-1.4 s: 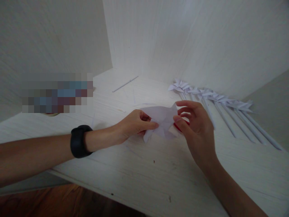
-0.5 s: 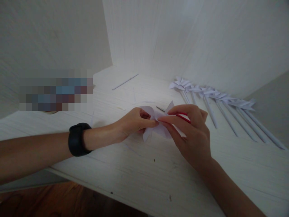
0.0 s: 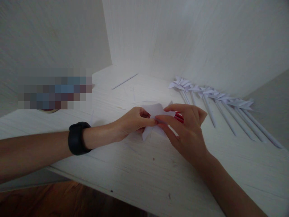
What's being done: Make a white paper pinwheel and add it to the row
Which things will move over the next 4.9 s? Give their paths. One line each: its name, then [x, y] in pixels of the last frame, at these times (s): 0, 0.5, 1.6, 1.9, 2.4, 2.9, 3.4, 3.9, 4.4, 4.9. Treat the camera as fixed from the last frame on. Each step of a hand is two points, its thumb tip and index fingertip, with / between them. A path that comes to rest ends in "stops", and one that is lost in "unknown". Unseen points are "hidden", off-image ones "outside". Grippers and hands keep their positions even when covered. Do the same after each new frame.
left hand: [158, 123]/[155, 125] [159, 125]/[157, 125] [159, 123]/[155, 126] [159, 121]/[158, 123] [160, 118]/[159, 120] [160, 115]/[157, 118] [160, 119]/[160, 119] [162, 123]/[160, 123] stops
right hand: [162, 121]/[158, 119] [168, 116]/[169, 107] [166, 119]/[162, 121] [164, 120]/[160, 122] [166, 124]/[161, 120] [169, 125]/[159, 117] [182, 112]/[172, 107] [166, 118]/[164, 113] [162, 120]/[163, 118] [161, 118]/[164, 118]

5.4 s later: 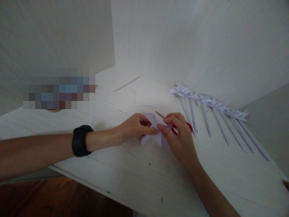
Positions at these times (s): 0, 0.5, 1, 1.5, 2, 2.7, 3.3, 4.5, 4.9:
white paper pinwheel head: [158, 130] [142, 86] [143, 89] [130, 67] [144, 90] [157, 126] [154, 127] [152, 126] [152, 124]
wooden toothpick: [121, 110] [121, 110] [121, 110] [121, 110] [132, 130] [169, 121] [161, 126] [156, 128] hidden
left hand: [161, 132]/[160, 132] [145, 88]/[137, 93] [144, 92]/[137, 97] [131, 68]/[126, 74] [146, 90]/[140, 96] [158, 127]/[159, 128] [155, 129]/[158, 128] [152, 128]/[151, 128] [151, 127]/[150, 127]
right hand: [160, 125]/[163, 126] [173, 115]/[172, 115] [125, 114]/[125, 115] [116, 117]/[117, 108] [137, 128]/[131, 126] [169, 122]/[170, 122] [162, 125]/[159, 126] [161, 126]/[162, 133] [161, 127]/[159, 131]

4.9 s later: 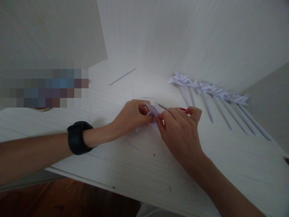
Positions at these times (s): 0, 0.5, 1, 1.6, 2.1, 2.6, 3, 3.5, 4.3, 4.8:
white paper pinwheel head: [153, 115] [153, 114] [152, 115] [151, 115] [153, 115] [152, 115] [152, 114] [154, 112] [156, 110] [154, 112]
left hand: [152, 118]/[151, 118] [151, 118]/[153, 118] [152, 118]/[154, 118] [152, 119]/[154, 118] [153, 119]/[156, 120] [153, 120]/[156, 120] [154, 117]/[157, 114] [152, 115]/[156, 112] [152, 114]/[153, 115] [151, 116]/[154, 115]
right hand: [163, 116]/[162, 122] [160, 116]/[161, 122] [162, 117]/[160, 122] [159, 115]/[157, 120] [159, 118]/[156, 123] [158, 115]/[155, 120] [157, 117]/[158, 119] [164, 113]/[163, 117] [163, 117]/[167, 117] [161, 117]/[162, 120]

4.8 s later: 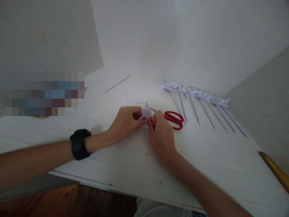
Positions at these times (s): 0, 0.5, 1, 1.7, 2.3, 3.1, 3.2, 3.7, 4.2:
right hand: [152, 120]/[153, 123] [152, 123]/[149, 123] [153, 121]/[153, 122] [159, 117]/[162, 120] [158, 118]/[161, 121] [159, 118]/[161, 120] [159, 118]/[161, 120] [158, 116]/[163, 115] [160, 114]/[167, 112]

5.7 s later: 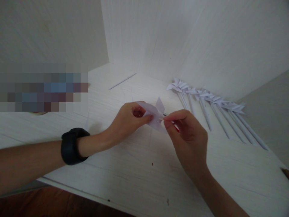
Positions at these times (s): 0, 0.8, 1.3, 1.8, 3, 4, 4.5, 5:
white paper pinwheel head: [154, 115] [151, 118] [152, 118] [153, 119] [154, 111] [156, 109] [157, 110] [155, 112]
wooden toothpick: [162, 119] hidden hidden hidden [175, 117] [168, 126] [167, 126] [162, 128]
left hand: [153, 117]/[155, 116] [154, 120]/[154, 117] [155, 121]/[157, 117] [158, 121]/[159, 114] [153, 113]/[154, 110] [150, 109]/[153, 107] [150, 110]/[153, 108] [152, 113]/[155, 111]
right hand: [169, 122]/[168, 122] [169, 123]/[158, 115] [167, 123]/[154, 111] [168, 123]/[154, 113] [174, 116]/[174, 118] [168, 123]/[175, 126] [167, 123]/[171, 126] [163, 124]/[163, 123]

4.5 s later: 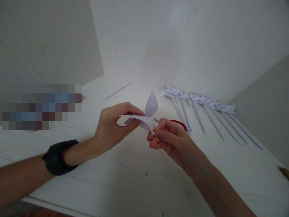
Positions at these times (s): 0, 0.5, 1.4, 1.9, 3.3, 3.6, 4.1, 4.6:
wooden toothpick: [155, 133] [151, 136] hidden hidden [169, 122] [164, 127] [161, 135] [153, 134]
left hand: [140, 119]/[142, 117] [141, 121]/[144, 120] [142, 122]/[144, 120] [141, 117]/[143, 116] [141, 125]/[145, 121] [142, 123]/[144, 121] [143, 120]/[145, 120] [142, 120]/[145, 120]
right hand: [154, 131]/[160, 134] [152, 132]/[152, 131] [152, 130]/[151, 131] [155, 124]/[160, 127] [171, 113]/[171, 124] [163, 118]/[164, 129] [166, 130]/[170, 133] [156, 134]/[163, 134]

